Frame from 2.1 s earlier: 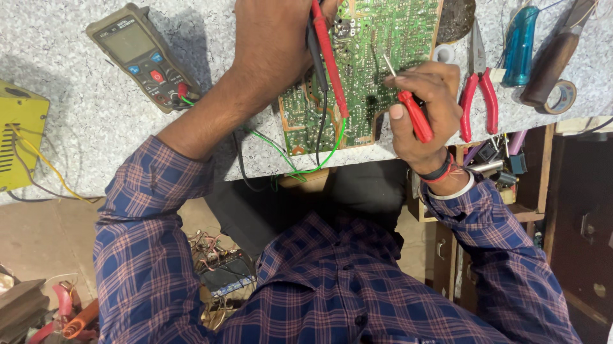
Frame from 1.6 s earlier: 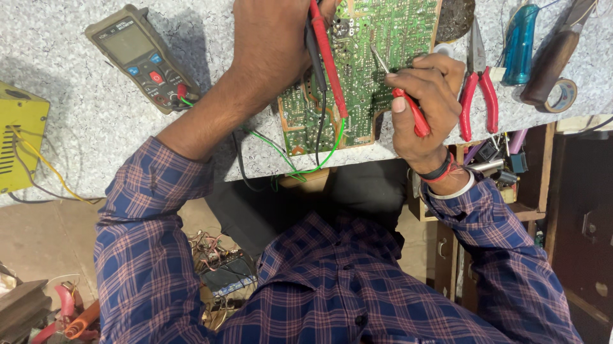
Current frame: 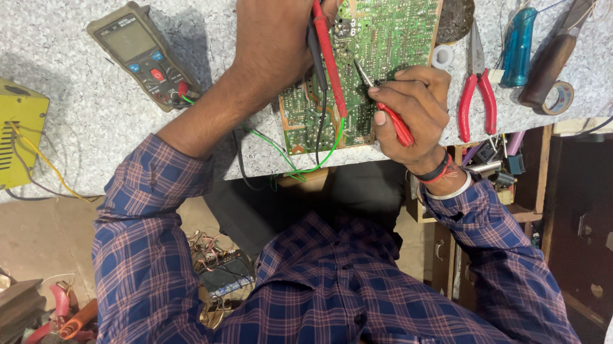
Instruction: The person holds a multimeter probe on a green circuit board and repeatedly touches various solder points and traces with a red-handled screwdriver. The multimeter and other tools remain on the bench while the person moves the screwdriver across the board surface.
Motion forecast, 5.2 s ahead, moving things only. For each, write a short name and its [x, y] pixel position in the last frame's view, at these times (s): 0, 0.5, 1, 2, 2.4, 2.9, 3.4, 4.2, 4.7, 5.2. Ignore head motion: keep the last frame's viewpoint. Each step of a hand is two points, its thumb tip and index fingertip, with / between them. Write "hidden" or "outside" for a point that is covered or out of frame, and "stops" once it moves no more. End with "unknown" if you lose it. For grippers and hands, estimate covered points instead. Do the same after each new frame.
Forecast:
left hand: [332, 6]/[322, 9] [331, 6]/[322, 9] [324, 20]/[319, 18] [332, 10]/[324, 8] outside outside stops

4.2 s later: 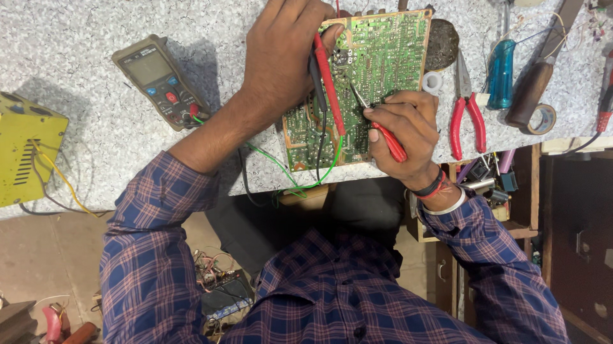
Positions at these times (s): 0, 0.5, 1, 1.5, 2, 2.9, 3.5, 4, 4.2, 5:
red and black multimeter probes: [325, 82] [324, 82] [323, 83] [323, 85] [322, 85] [323, 83] [323, 84] [325, 81] [324, 81] [294, 79]
left hand: [334, 31]/[329, 19] [334, 30]/[329, 20] [332, 32]/[330, 20] [332, 34]/[328, 21] [335, 34]/[327, 20] [333, 34]/[330, 19] [333, 34]/[330, 20] [334, 29]/[329, 18] [335, 29]/[333, 19] [324, 19]/[313, 43]

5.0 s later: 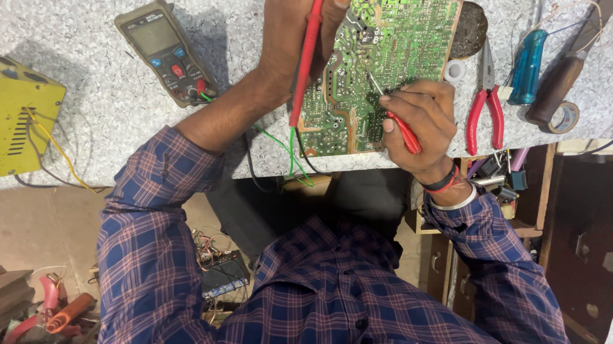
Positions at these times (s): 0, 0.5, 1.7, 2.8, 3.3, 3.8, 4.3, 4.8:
red-handled screwdriver: [392, 116] [392, 108] [389, 110] [387, 109] [403, 118] [411, 98] [405, 104] [398, 108]
green circuit board: [375, 73] [376, 73] [376, 72] [375, 70] [386, 75] [389, 72] [385, 76] [382, 78]
red and black multimeter probes: [306, 60] [293, 56] [297, 53] [301, 52] [316, 73] [317, 70] [313, 72] [309, 74]
left hand: outside/[327, 22] outside/[319, 14] outside/[322, 10] outside/[328, 7] [348, 9]/[336, 19] [357, 11]/[343, 21] [355, 12]/[343, 22] [351, 13]/[338, 21]
right hand: [384, 114]/[386, 97] [383, 109]/[386, 91] [379, 111]/[383, 92] [378, 110]/[380, 90] [385, 109]/[396, 104] [392, 85]/[390, 79] [385, 93]/[384, 86] [377, 96]/[377, 89]

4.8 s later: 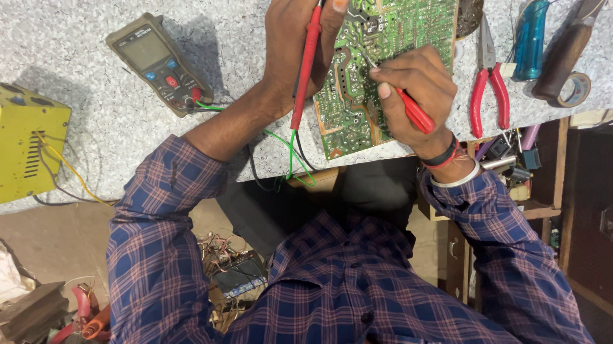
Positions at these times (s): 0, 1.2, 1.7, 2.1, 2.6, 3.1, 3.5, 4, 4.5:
left hand: outside/[330, 8] outside outside outside outside outside outside outside outside

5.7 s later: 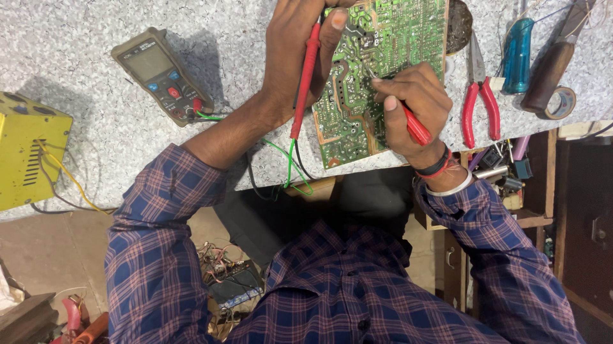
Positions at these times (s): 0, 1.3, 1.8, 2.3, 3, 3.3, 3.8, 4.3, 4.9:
red-handled screwdriver: [399, 104] [399, 104] [397, 102] [406, 110] [380, 107] [378, 114] [381, 111] [393, 101] [392, 93]
red and black multimeter probes: [305, 80] [303, 80] [302, 79] [304, 79] [313, 76] [314, 76] [316, 76] [315, 73] [314, 70]
left hand: [343, 15]/[346, 6] [340, 11]/[344, 7] [340, 10]/[342, 6] [341, 12]/outside [349, 12]/[343, 11] [351, 12]/[347, 4] [352, 12]/[350, 4] [352, 10]/[343, 11] [352, 6]/[345, 4]
right hand: [385, 95]/[378, 84] [383, 92]/[375, 84] [383, 91]/[375, 83] [390, 98]/[379, 87] [364, 104]/[371, 93] [362, 109]/[362, 100] [365, 108]/[368, 97] [376, 105]/[373, 97] [377, 96]/[372, 86]

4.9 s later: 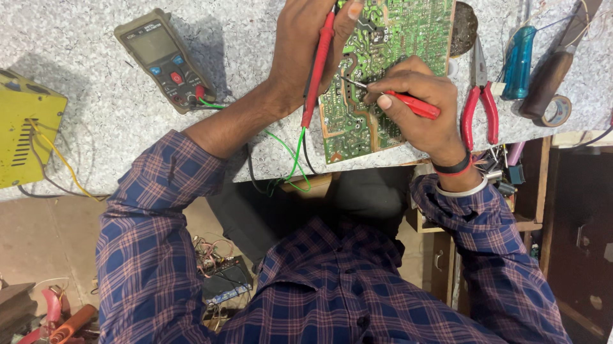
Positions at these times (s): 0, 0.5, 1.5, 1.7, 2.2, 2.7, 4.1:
red-handled screwdriver: [392, 96] [396, 98] [396, 104] [394, 106] [383, 108] [381, 108] [374, 110]
red and black multimeter probes: [317, 69] [318, 68] [317, 72] [316, 73] [308, 76] [307, 77] [302, 78]
left hand: [359, 7]/[351, 5] [359, 7]/[351, 5] [356, 10]/[342, 20] [356, 11]/[347, 12] [350, 11]/[348, 7] [348, 13]/[347, 8] [341, 13]/[342, 9]
right hand: [377, 98]/[372, 88] [378, 97]/[372, 89] [375, 101]/[372, 96] [374, 104]/[372, 100] [369, 107]/[365, 103] [366, 109]/[364, 104] [362, 108]/[360, 105]

